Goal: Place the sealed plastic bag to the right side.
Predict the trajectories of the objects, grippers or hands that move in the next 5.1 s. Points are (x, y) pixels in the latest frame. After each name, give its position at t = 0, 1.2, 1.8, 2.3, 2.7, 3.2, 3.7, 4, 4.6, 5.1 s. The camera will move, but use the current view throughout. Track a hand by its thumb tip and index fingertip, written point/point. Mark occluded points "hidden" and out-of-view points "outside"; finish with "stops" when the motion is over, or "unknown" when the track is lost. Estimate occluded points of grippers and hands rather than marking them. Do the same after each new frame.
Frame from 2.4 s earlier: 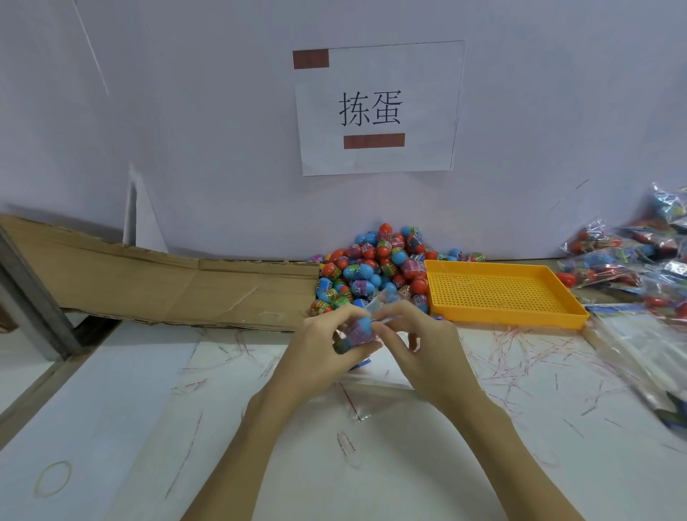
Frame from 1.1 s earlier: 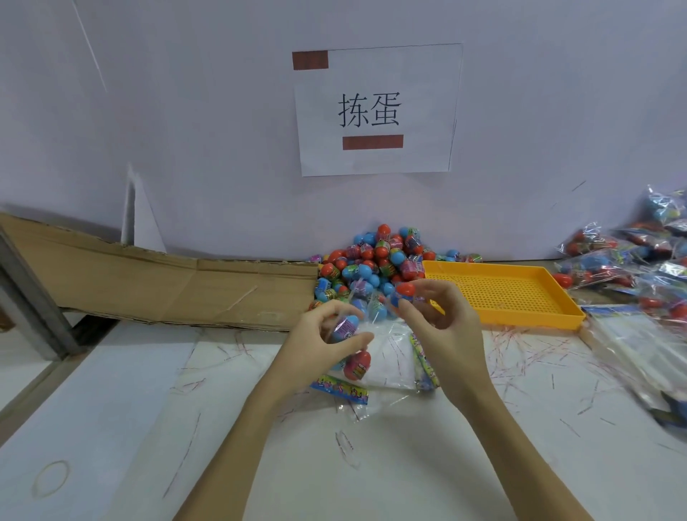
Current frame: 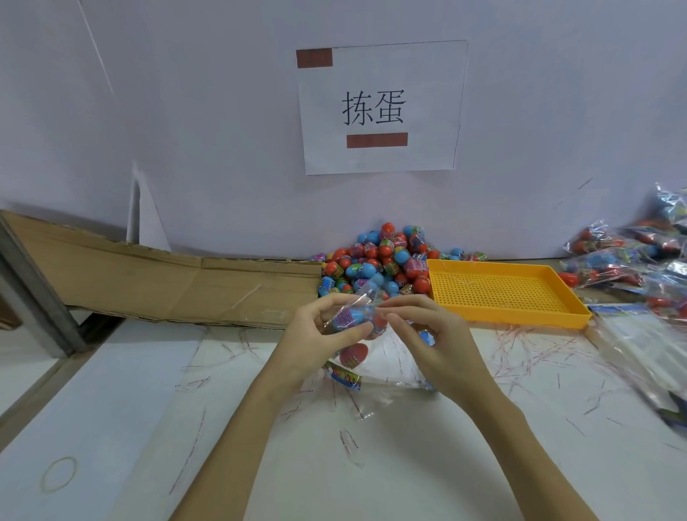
clear plastic bag with colorful header: (357, 338) (377, 346) (379, 351) (374, 356) (372, 358) (372, 362) (374, 358) (375, 369) (374, 341) (380, 343)
blue egg with purple wrapper: (348, 318) (362, 338) (365, 341) (361, 346) (360, 345) (358, 348) (359, 344) (355, 361) (358, 351) (367, 356)
red egg with patterned wrapper: (378, 321) (387, 333) (390, 335) (386, 340) (385, 340) (383, 344) (384, 340) (377, 348) (360, 326) (363, 330)
left hand: (371, 324)/(366, 296) (352, 301)/(353, 308) (352, 312)/(354, 308) (344, 318)/(348, 310) (341, 318)/(345, 306) (330, 326)/(342, 316) (347, 327)/(347, 317) (352, 317)/(360, 307) (353, 306)/(352, 309) (355, 305)/(362, 313)
right hand: (388, 318)/(376, 307) (398, 306)/(393, 312) (403, 308)/(398, 310) (406, 315)/(400, 311) (407, 319)/(401, 309) (411, 327)/(399, 320) (398, 327)/(400, 316) (387, 327)/(391, 303) (396, 315)/(395, 326) (404, 306)/(399, 322)

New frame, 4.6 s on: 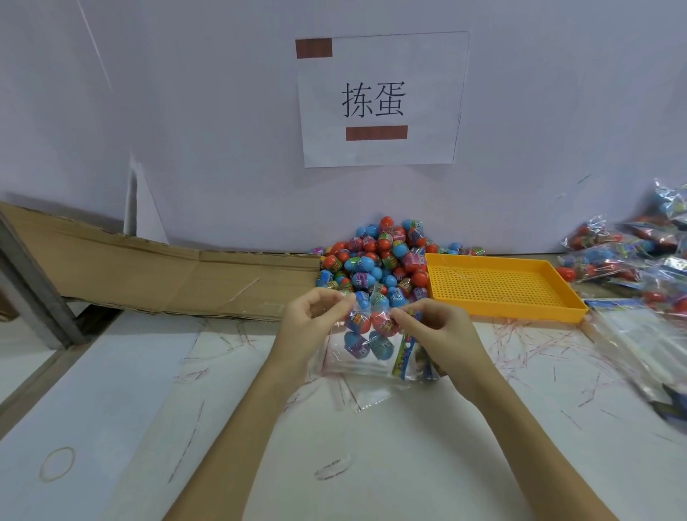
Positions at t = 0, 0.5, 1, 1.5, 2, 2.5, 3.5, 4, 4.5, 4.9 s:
clear plastic bag with colorful header: (372, 334) (378, 336) (368, 318) (381, 329) (368, 333) (359, 305) (374, 303) (355, 306) (344, 311) (347, 312)
blue egg with purple wrapper: (356, 344) (365, 349) (358, 333) (380, 352) (378, 359) (378, 325) (396, 320) (361, 333) (350, 340) (353, 340)
red egg with patterned wrapper: (359, 319) (361, 323) (349, 308) (361, 336) (357, 352) hidden hidden hidden hidden hidden
left hand: (352, 299)/(350, 302) (354, 298)/(360, 306) (337, 289)/(343, 298) (366, 309)/(371, 320) (358, 294)/(366, 318) (341, 296)/(350, 295) (337, 282)/(318, 286) (346, 303)/(341, 290) (321, 285)/(321, 288) (320, 283)/(317, 291)
right hand: (394, 308)/(394, 319) (402, 299)/(398, 315) (404, 304)/(399, 305) (410, 293)/(397, 301) (394, 305)/(387, 319) (386, 309)/(382, 311) (404, 299)/(399, 287) (371, 312)/(396, 264) (370, 314)/(367, 323) (377, 303)/(371, 303)

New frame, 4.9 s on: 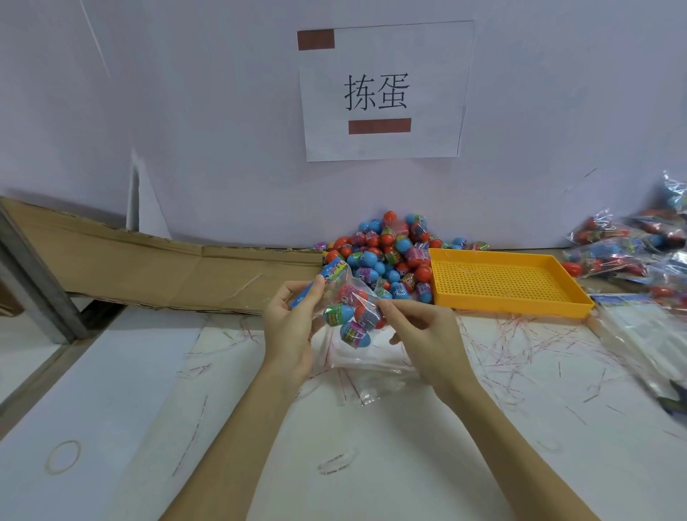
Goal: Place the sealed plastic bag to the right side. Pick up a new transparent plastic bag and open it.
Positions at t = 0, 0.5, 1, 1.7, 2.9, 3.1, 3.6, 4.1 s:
clear plastic bag with colorful header: (350, 307) (359, 303) (359, 323) (525, 181) (647, 199) stops
clear plastic bag with colorful header: hidden hidden hidden (382, 340) (369, 332) (383, 289) (401, 295) (356, 329)
blue egg with purple wrapper: (355, 335) (361, 333) (369, 349) hidden hidden hidden hidden hidden
left hand: (323, 278)/(319, 286) (328, 274)/(330, 275) (342, 282)/(345, 293) (341, 292)/(345, 291) (336, 302)/(347, 314) (310, 282)/(325, 288) (340, 291)/(349, 318) (359, 292)/(351, 295)
right hand: (380, 298)/(374, 298) (362, 325)/(374, 295) (380, 307)/(367, 312) (517, 252)/(512, 235) (374, 325)/(371, 320) (400, 293)/(399, 286) (425, 283)/(422, 278) (392, 297)/(405, 267)

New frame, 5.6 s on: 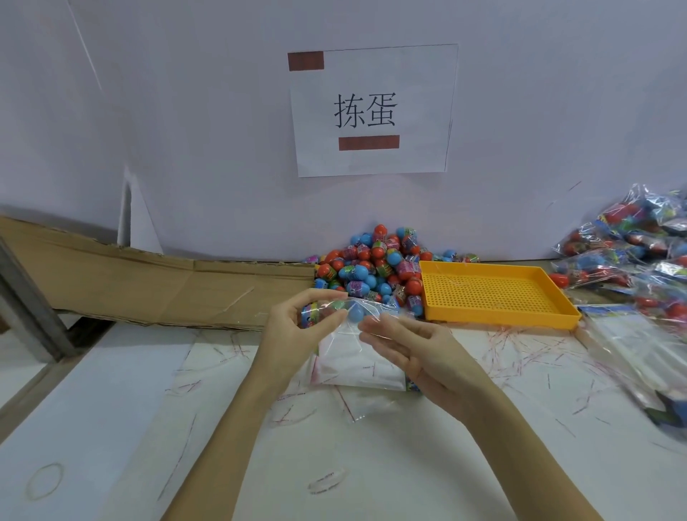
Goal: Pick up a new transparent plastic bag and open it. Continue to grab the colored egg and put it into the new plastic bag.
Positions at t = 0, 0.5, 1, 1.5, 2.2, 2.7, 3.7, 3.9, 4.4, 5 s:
clear plastic bag with colorful header: (349, 314) (355, 310) (358, 317) (361, 323) (282, 302) (294, 309) (328, 332) (326, 334) (326, 335) (286, 317)
red egg with printed wrapper: hidden hidden hidden hidden hidden (332, 295) (335, 312) (330, 317) (320, 333) (289, 339)
left hand: (345, 312)/(342, 291) (346, 314)/(342, 309) (345, 311)/(343, 305) (371, 353)/(381, 312) (296, 294)/(281, 289) (313, 306)/(298, 295) (352, 327)/(340, 300) (350, 328)/(341, 307) (347, 327)/(338, 303) (286, 271)/(287, 295)
right hand: (380, 310)/(365, 316) (386, 312)/(368, 305) (384, 321)/(356, 314) (362, 338)/(342, 337) (330, 308)/(315, 290) (327, 292)/(330, 283) (344, 314)/(333, 296) (337, 319)/(339, 307) (331, 320)/(323, 323) (349, 320)/(345, 316)

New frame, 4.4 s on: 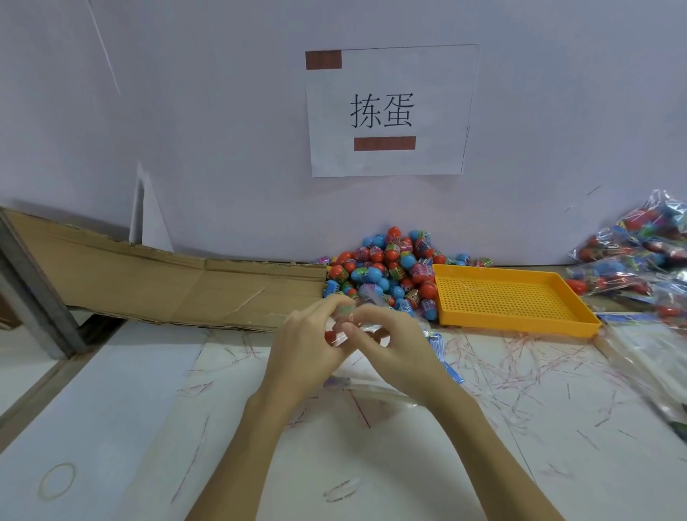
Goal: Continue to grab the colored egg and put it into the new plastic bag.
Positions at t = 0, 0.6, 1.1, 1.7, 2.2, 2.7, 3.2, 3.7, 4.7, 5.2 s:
clear plastic bag with colorful header: (342, 338) (302, 319) (323, 309) (344, 326) (343, 330) (341, 354) (332, 359) (311, 320) (317, 318) (329, 317)
red egg with printed wrapper: (335, 336) (304, 342) (310, 323) (331, 333) (338, 348) (337, 366) (330, 363) (316, 333) (332, 326) (343, 334)
blue egg with printed wrapper: hidden (383, 315) (385, 296) (368, 295) (361, 302) (345, 322) (328, 324) (300, 325) (308, 329) (317, 334)
blue egg with purple wrapper: hidden hidden hidden hidden hidden hidden hidden hidden (370, 305) (370, 340)
left hand: (363, 331)/(354, 306) (303, 273)/(301, 296) (339, 316)/(324, 288) (366, 332)/(354, 296) (358, 318)/(355, 296) (363, 325)/(362, 301) (350, 313)/(351, 302) (304, 280)/(289, 275) (305, 280)/(316, 306) (324, 285)/(328, 309)
right hand: (347, 324)/(339, 327) (363, 323)/(358, 319) (376, 298)/(373, 289) (371, 306)/(368, 282) (368, 304)/(361, 285) (366, 312)/(353, 307) (342, 328)/(342, 308) (387, 308)/(376, 298) (380, 297)/(371, 299) (327, 346)/(338, 347)

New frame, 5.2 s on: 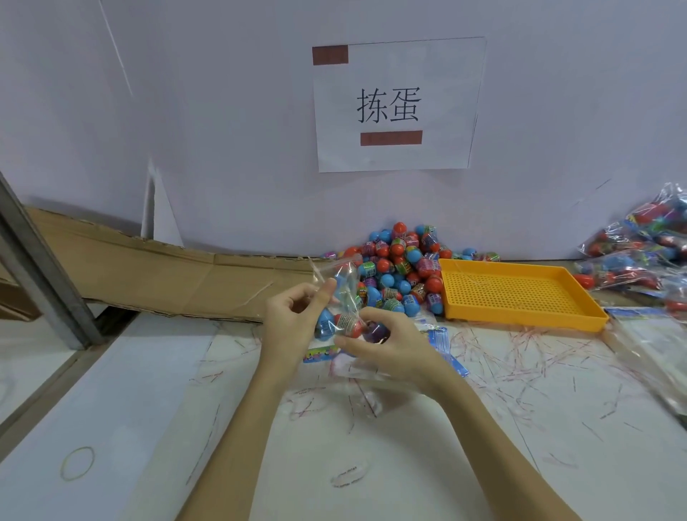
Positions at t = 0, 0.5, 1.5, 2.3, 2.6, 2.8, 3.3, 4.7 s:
clear plastic bag with colorful header: (336, 309) (342, 301) (351, 323) (355, 326) (351, 326) (349, 325) (348, 329) (345, 319)
red egg with printed wrapper: (350, 325) (354, 306) (351, 333) (356, 335) (351, 337) (347, 338) stops
blue egg with printed wrapper: (324, 325) (330, 307) (334, 322) (340, 324) (335, 324) (331, 321) hidden hidden
blue egg with purple wrapper: (376, 332) (379, 326) (387, 281) (374, 286) (379, 284) (373, 291) (342, 310) (326, 307)
left hand: (331, 278)/(335, 301) (361, 305)/(346, 286) (364, 317)/(346, 297) (369, 325)/(354, 282) (368, 321)/(352, 281) (366, 316)/(346, 280) (362, 313)/(352, 285) (350, 293)/(338, 308)
right hand: (334, 337)/(344, 338) (351, 317)/(344, 316) (382, 282)/(391, 266) (375, 293)/(378, 273) (381, 289)/(386, 272) (371, 297)/(376, 279) (358, 307)/(356, 301) (394, 281)/(398, 260)

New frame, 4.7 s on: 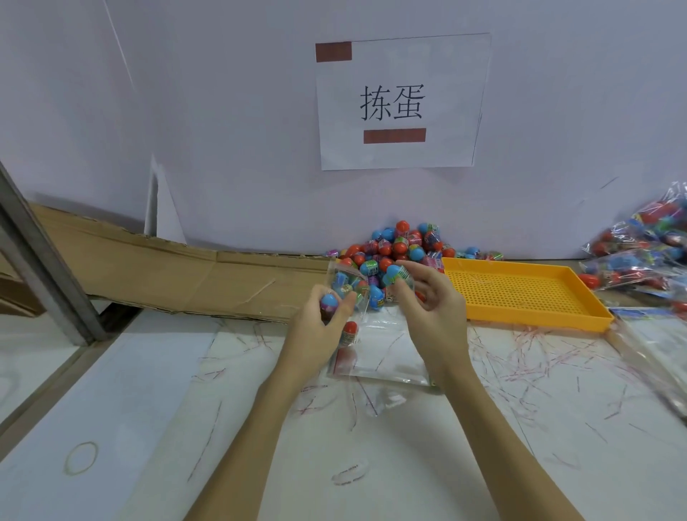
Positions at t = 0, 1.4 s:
blue egg with green wrapper: (398, 278) (367, 298)
left hand: (352, 291)/(340, 306) (364, 319)/(353, 289)
right hand: (396, 279)/(400, 258) (371, 306)/(363, 285)

